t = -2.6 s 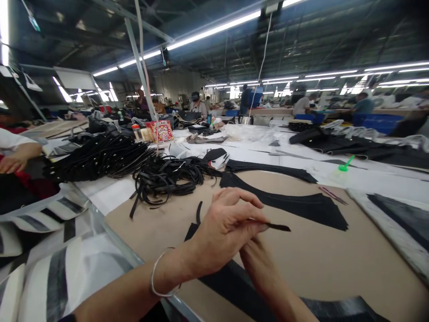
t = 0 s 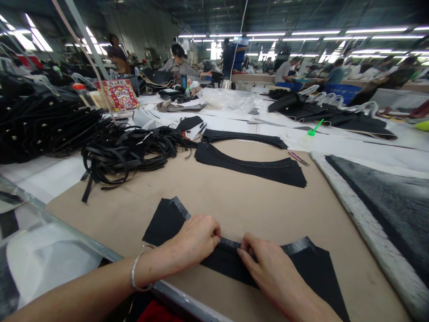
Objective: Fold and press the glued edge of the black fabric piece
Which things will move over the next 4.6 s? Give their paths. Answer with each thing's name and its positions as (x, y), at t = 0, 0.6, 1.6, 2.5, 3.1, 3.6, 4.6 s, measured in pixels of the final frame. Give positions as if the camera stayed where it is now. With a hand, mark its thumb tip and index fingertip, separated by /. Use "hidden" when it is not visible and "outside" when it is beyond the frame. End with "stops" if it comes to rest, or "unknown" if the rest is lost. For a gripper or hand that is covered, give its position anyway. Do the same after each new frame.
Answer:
thin black strip: (229, 245) (229, 246) (238, 250) (232, 251) (235, 250) (239, 250) (234, 250)
left hand: (215, 237)/(219, 246) (216, 236)/(219, 243) (224, 259)/(240, 262) (219, 264)/(249, 256) (234, 261)/(256, 258) (246, 271)/(261, 259) unknown
right hand: (244, 249)/(244, 256) (244, 248)/(243, 256) (248, 251)/(250, 249) (285, 255)/(287, 263) (298, 254)/(301, 253) (306, 254)/(306, 253) (317, 253)/(312, 250)

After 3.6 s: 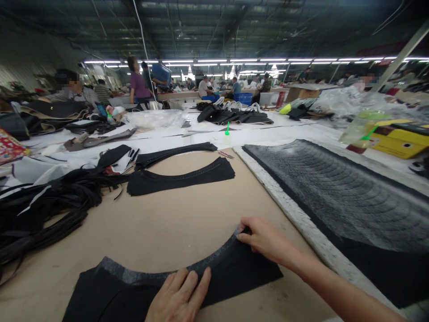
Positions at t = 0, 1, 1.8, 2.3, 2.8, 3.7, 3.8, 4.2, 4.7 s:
thin black strip: (188, 276) (187, 278) (188, 276) (180, 282) (179, 283) (173, 284) (173, 284) (167, 283) (164, 283)
right hand: (242, 237)/(242, 237) (248, 231)/(244, 231) (242, 233)/(239, 235) (194, 286)/(175, 282) (194, 292)/(169, 287) unknown

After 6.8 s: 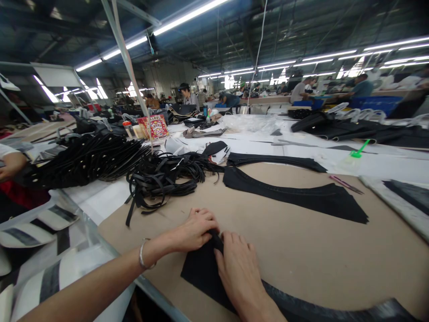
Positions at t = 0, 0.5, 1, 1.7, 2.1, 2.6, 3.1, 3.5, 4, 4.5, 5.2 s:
curved black fabric piece with glued edge: (255, 299) (256, 297) (255, 299) (260, 304) (267, 313) (274, 319) outside outside outside outside outside
left hand: (208, 236)/(218, 236) (210, 233)/(215, 241) (205, 236)/(214, 241) (209, 243)/(222, 245) (207, 249)/(224, 250) (208, 256)/(228, 257) (221, 263)/(240, 263) (224, 282)/(248, 275) (243, 292)/(263, 289) (243, 305)/(259, 296) (254, 321)/(274, 310)
right hand: (223, 249)/(221, 242) (225, 249)/(218, 246) (230, 257)/(216, 255) (227, 253)/(216, 250) (231, 260)/(224, 261) (242, 271)/(231, 273) (251, 279)/(239, 282) (261, 289)/(252, 295) (272, 298)/(260, 303) (282, 312)/(271, 321) (283, 319)/outside

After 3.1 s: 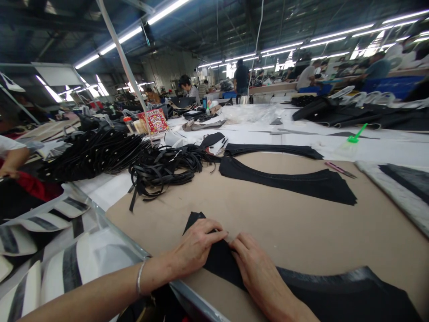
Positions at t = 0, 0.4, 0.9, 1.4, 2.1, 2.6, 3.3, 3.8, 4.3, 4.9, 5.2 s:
curved black fabric piece with glued edge: (256, 280) (259, 284) (263, 288) (259, 290) (255, 298) (260, 302) (255, 306) (253, 302) (252, 300) (252, 302) (253, 303)
left hand: (210, 239)/(228, 238) (213, 253)/(234, 248) (228, 260)/(246, 258) (227, 270)/(242, 263) (235, 281)/(253, 273) (228, 278)/(252, 276) (240, 285)/(260, 283) (255, 292)/(276, 292) (266, 295)/(285, 307) (275, 312)/(292, 318) (276, 318)/(297, 315)
right hand: (237, 251)/(227, 254) (245, 259)/(237, 263) (254, 265)/(244, 270) (261, 276)/(252, 284) (261, 282)/(253, 287) (273, 295)/(263, 299) (274, 297)/(266, 304) (290, 312)/(284, 318) (293, 320)/(290, 314) outside outside

